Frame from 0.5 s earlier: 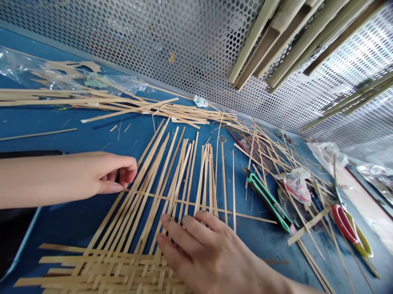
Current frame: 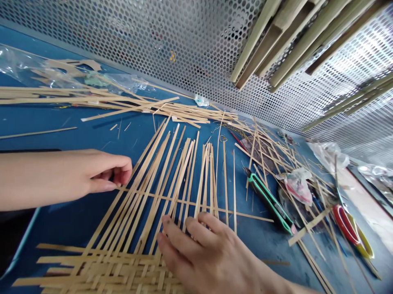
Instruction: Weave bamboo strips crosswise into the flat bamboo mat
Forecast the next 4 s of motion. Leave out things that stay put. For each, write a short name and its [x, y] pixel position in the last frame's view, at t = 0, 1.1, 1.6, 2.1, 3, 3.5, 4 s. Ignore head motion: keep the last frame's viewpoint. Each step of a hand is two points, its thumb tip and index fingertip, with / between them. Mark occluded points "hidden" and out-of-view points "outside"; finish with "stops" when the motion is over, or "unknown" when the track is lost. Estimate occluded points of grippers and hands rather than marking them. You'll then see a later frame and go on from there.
thin bamboo weaving strip: [196, 204] [191, 202] [191, 198] [203, 207] [222, 209] [247, 221] [272, 233]
right hand: [171, 258]/[160, 240] [245, 217]/[248, 221] [255, 212]/[256, 216] [248, 213]/[243, 217] [253, 220]/[245, 218] [288, 235]/[295, 244] [341, 277]/[332, 273]

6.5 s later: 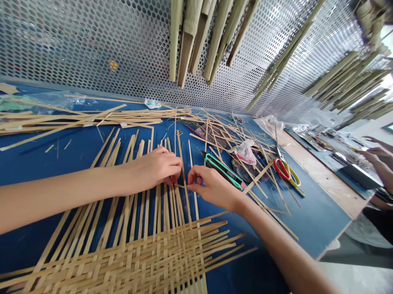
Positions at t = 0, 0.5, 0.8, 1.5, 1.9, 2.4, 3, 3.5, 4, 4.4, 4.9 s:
thin bamboo weaving strip: [228, 199] [230, 202] [230, 202] [229, 202] [227, 201] [221, 199] [212, 192] [209, 190] [204, 191] stops
left hand: [174, 175]/[173, 183] [174, 177]/[170, 186] [174, 178]/[170, 188] [176, 177]/[172, 182] [170, 174]/[174, 185] [175, 175]/[165, 187] [171, 176]/[163, 187] [162, 172]/[159, 188] [169, 176]/[161, 186] [167, 177]/[160, 184] [164, 174]/[159, 185]
right hand: [189, 186]/[190, 186] [189, 190]/[191, 186] [189, 190]/[192, 187] [190, 190]/[192, 183] [181, 191]/[192, 179] [201, 196]/[203, 184] [213, 193]/[215, 195] [212, 195]/[218, 191] [207, 197]/[211, 192] [210, 197]/[214, 193] [209, 199]/[214, 195]

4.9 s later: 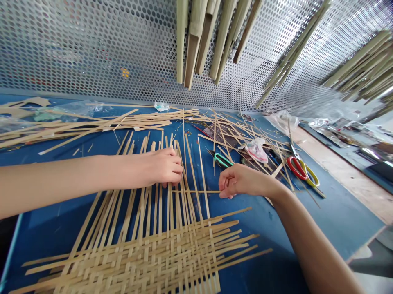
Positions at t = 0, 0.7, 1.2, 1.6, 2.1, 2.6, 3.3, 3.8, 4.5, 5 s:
thin bamboo weaving strip: [215, 192] [214, 192] [209, 192] [208, 192] stops
left hand: [175, 174]/[170, 184] [164, 172]/[170, 188] [166, 171]/[164, 185] [169, 173]/[163, 184] [165, 178]/[156, 184] [155, 172]/[148, 186] [156, 176]/[151, 185] unknown
right hand: [219, 198]/[224, 194] [215, 197]/[218, 195] [209, 198]/[212, 196] [207, 198]/[211, 195] [206, 197]/[209, 195] [207, 194]/[208, 191] stops

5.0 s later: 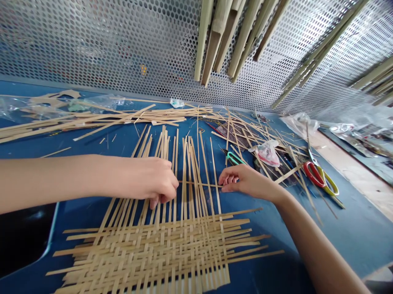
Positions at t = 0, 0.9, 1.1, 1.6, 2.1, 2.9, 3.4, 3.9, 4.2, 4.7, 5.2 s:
left hand: [166, 196]/[155, 203] [163, 183]/[155, 198] [162, 176]/[156, 192] [157, 178]/[167, 183] [158, 196]/[154, 196] [154, 198]/[167, 196] [159, 197]/[160, 198] stops
right hand: [220, 191]/[221, 188] [220, 190]/[221, 189] [219, 190]/[220, 189] [220, 190]/[221, 189] [220, 191]/[221, 189] [219, 186]/[221, 188] [220, 183]/[222, 185] [222, 185]/[221, 185] [220, 181]/[222, 184] [217, 180]/[218, 183] [217, 181]/[218, 182]

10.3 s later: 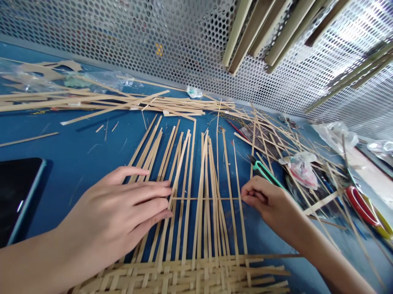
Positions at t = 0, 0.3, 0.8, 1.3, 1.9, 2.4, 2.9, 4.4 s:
thin bamboo weaving strip: [241, 198] [239, 197] [242, 198] [241, 201] [239, 203] [241, 205] [240, 207] [234, 206]
left hand: [171, 211]/[171, 212] [175, 210]/[173, 211] [158, 199]/[172, 213] [165, 194]/[169, 209] [152, 219]/[169, 212] [152, 217]/[165, 209] [155, 199]/[167, 207] [154, 206]/[168, 206]
right hand: [244, 194]/[244, 201] [243, 193]/[242, 201] [245, 196]/[245, 197] [245, 199]/[246, 202] [231, 198]/[218, 195] [177, 249]/[161, 238] [172, 253]/[164, 243] [190, 187]/[187, 196]

